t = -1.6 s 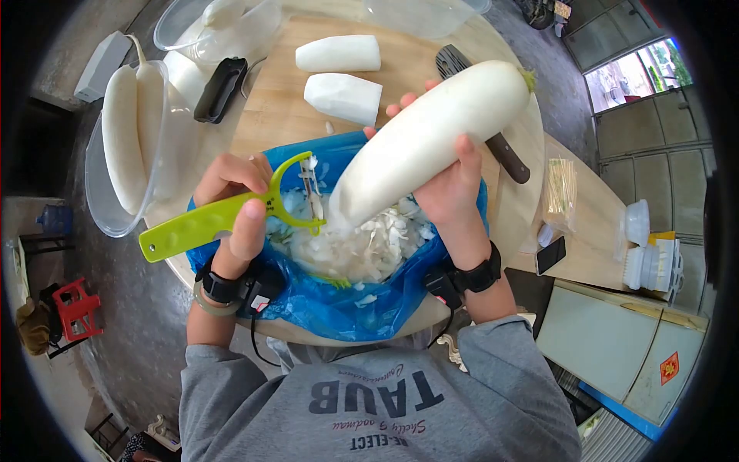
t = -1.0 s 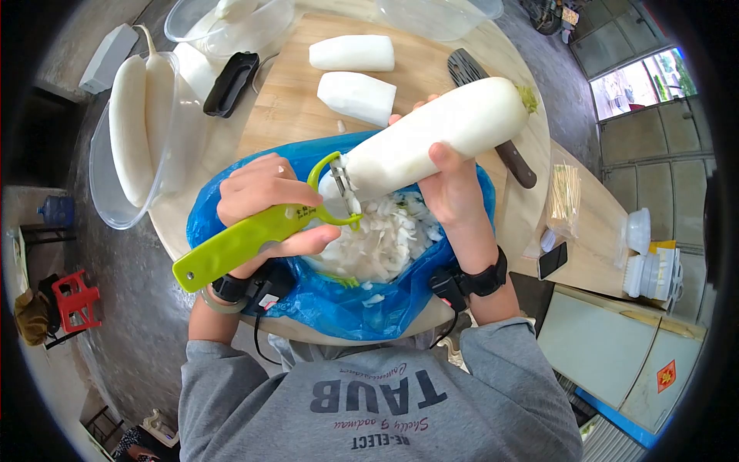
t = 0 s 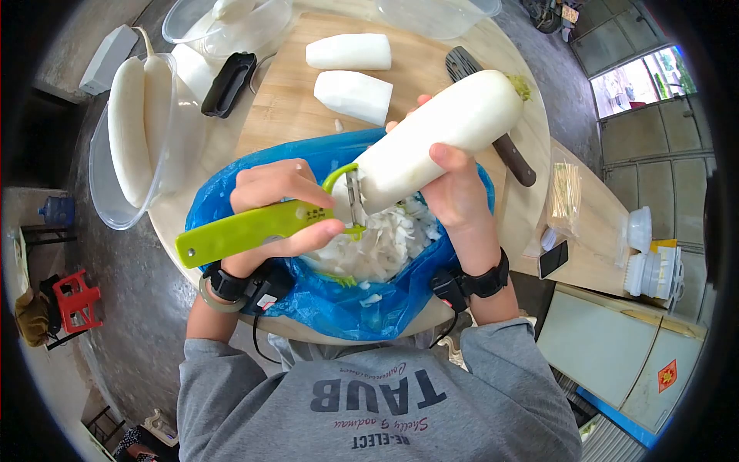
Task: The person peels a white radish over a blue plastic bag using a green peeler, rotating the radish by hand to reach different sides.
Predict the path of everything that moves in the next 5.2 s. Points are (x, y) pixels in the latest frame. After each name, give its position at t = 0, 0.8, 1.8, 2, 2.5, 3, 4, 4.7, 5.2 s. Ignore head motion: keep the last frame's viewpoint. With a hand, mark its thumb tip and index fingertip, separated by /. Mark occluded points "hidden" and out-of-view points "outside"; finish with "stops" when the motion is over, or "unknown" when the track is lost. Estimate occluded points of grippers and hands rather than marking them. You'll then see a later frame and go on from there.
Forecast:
whole white radish with green stem end: (434, 139) (431, 143) (437, 152) (436, 144) (426, 155) (436, 157) (452, 157) (445, 164) (434, 150)
green peeler: (270, 223) (255, 220) (237, 206) (273, 218) (228, 200) (218, 206) (247, 210) (235, 210) (253, 219)
left hand: (337, 212)/(321, 206) (329, 199)/(304, 203) (298, 199)/(291, 197) (343, 221)/(323, 209) (292, 179)/(279, 194) (280, 181)/(270, 196) (310, 211)/(294, 193) (298, 195)/(277, 203) (313, 213)/(304, 197)
right hand: (430, 147)/(419, 101) (442, 154)/(425, 99) (472, 149)/(436, 97) (443, 156)/(421, 102) (472, 150)/(438, 99) (486, 154)/(456, 96) (502, 159)/(468, 99) (495, 167)/(455, 99) (498, 120)/(427, 93)

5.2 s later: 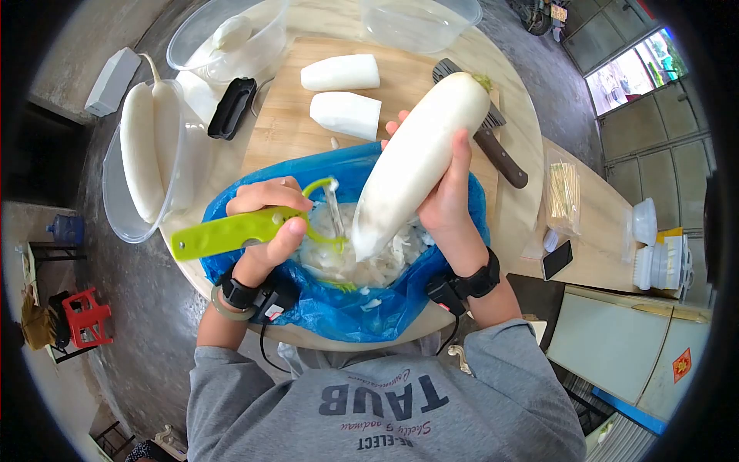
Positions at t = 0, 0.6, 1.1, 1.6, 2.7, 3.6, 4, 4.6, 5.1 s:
whole white radish with green stem end: (419, 159) (431, 148) (434, 156) (434, 157) (426, 153) (425, 159) (431, 156) (422, 162) (423, 160)
green peeler: (256, 228) (283, 222) (264, 232) (259, 229) (272, 230) (290, 232) (280, 234) (271, 238) (267, 245)
left hand: (309, 220)/(302, 208) (348, 232)/(333, 207) (323, 211)/(309, 214) (323, 212)/(304, 219) (333, 211)/(314, 214) (350, 226)/(334, 214) (335, 218)/(318, 211) (326, 220)/(310, 222) (322, 225)/(305, 229)
right hand: (474, 125)/(410, 107) (450, 129)/(426, 106) (464, 128)/(437, 104) (461, 132)/(438, 104) (446, 137)/(431, 105) (445, 140)/(426, 106) (455, 138)/(437, 100) (447, 144)/(431, 103) (456, 130)/(437, 103)

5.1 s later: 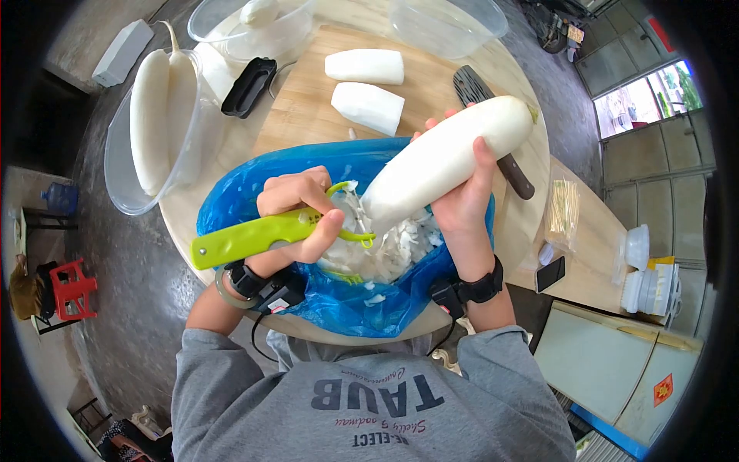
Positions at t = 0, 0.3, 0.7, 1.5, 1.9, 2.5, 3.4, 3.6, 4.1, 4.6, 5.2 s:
whole white radish with green stem end: (445, 161) (432, 153) (430, 153) (432, 149) (443, 151) (444, 150) (442, 149) (438, 145) (443, 145) (446, 147) (441, 150)
green peeler: (281, 229) (288, 220) (271, 214) (279, 215) (265, 210) (274, 216) (287, 237) (302, 228) (299, 229) (281, 234) (276, 235)
left hand: (340, 213)/(323, 216) (345, 198)/(329, 199) (332, 193)/(317, 200) (335, 192)/(317, 199) (322, 192)/(307, 197) (325, 203)/(311, 201) (343, 216)/(326, 217) (358, 208)/(338, 205) (353, 204)/(334, 209) (344, 213)/(320, 214) (337, 204)/(314, 215)
right hand: (482, 136)/(462, 107) (466, 138)/(441, 110) (471, 131)/(439, 110) (461, 138)/(434, 111) (498, 129)/(455, 107) (488, 131)/(455, 107) (479, 133)/(454, 109) (453, 142)/(440, 116) (465, 139)/(457, 112) (482, 135)/(466, 111) (481, 135)/(459, 111)

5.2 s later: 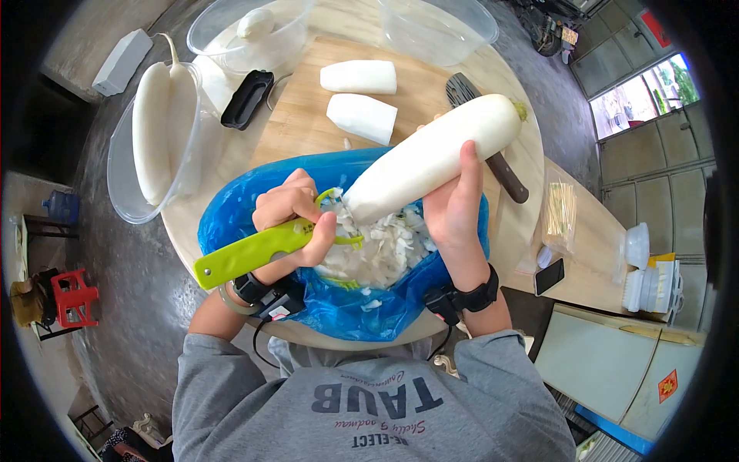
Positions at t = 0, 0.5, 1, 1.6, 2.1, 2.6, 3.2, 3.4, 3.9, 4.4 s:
green peeler: (275, 241) (276, 234) (294, 234) (302, 235) (301, 240) (295, 240) (303, 245) (305, 249) (298, 245) (307, 251)
left hand: (332, 212)/(311, 222) (338, 211)/(319, 216) (354, 212)/(334, 217) (365, 222)/(345, 213) (362, 222)/(342, 218) (355, 215)/(334, 219) (359, 215)/(344, 218) (358, 216)/(343, 221) (356, 215)/(336, 220) (363, 220)/(347, 226)
right hand: (470, 141)/(449, 119) (473, 140)/(443, 120) (454, 144)/(428, 125) (455, 139)/(433, 121) (445, 139)/(442, 124) (452, 138)/(447, 125) (446, 145)/(442, 126) (440, 147)/(434, 129) (429, 150)/(430, 130) (436, 149)/(429, 132)

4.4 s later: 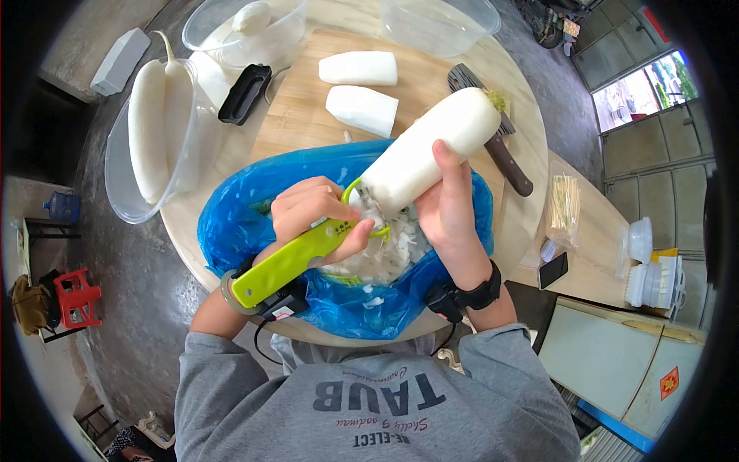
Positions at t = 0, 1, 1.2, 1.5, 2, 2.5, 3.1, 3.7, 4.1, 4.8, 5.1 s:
green peeler: (306, 248) (309, 238) (300, 242) (319, 241) (322, 241) (312, 255) (318, 241) (315, 255) (318, 249) (312, 266) (321, 260)
left hand: (364, 216)/(347, 221) (372, 208)/(351, 211) (363, 217)/(339, 216) (381, 215)/(352, 217) (375, 211)/(353, 217) (372, 221)/(355, 222) (371, 211)/(353, 219) (362, 220)/(348, 226) (372, 218)/(354, 223) (364, 223)/(339, 230) (376, 225)/(347, 229)
right hand: (439, 141)/(431, 123) (429, 138)/(436, 121) (428, 136)/(436, 121) (427, 136)/(436, 119) (427, 137)/(437, 120) (426, 138)/(438, 121) (420, 141)/(435, 121) (419, 143)/(437, 122) (421, 144)/(438, 122) (418, 144)/(442, 117) (447, 146)/(441, 111)

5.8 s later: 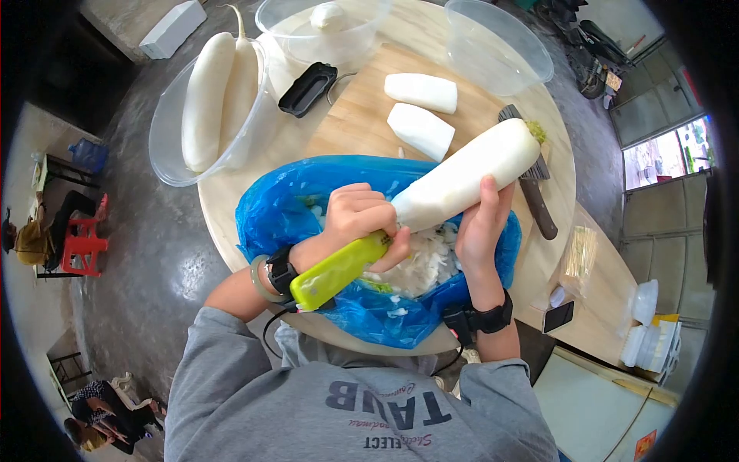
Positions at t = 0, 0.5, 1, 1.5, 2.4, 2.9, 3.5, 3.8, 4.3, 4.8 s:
green peeler: (350, 262) (355, 267) (350, 273) (348, 280) (363, 261) (362, 263) (352, 255) (344, 258) (339, 252) (333, 251)
right hand: (489, 174)/(496, 151) (488, 173)/(495, 150) (488, 173)/(494, 149) (482, 172)/(494, 148) (481, 172)/(495, 147) (474, 174)/(499, 148) stops

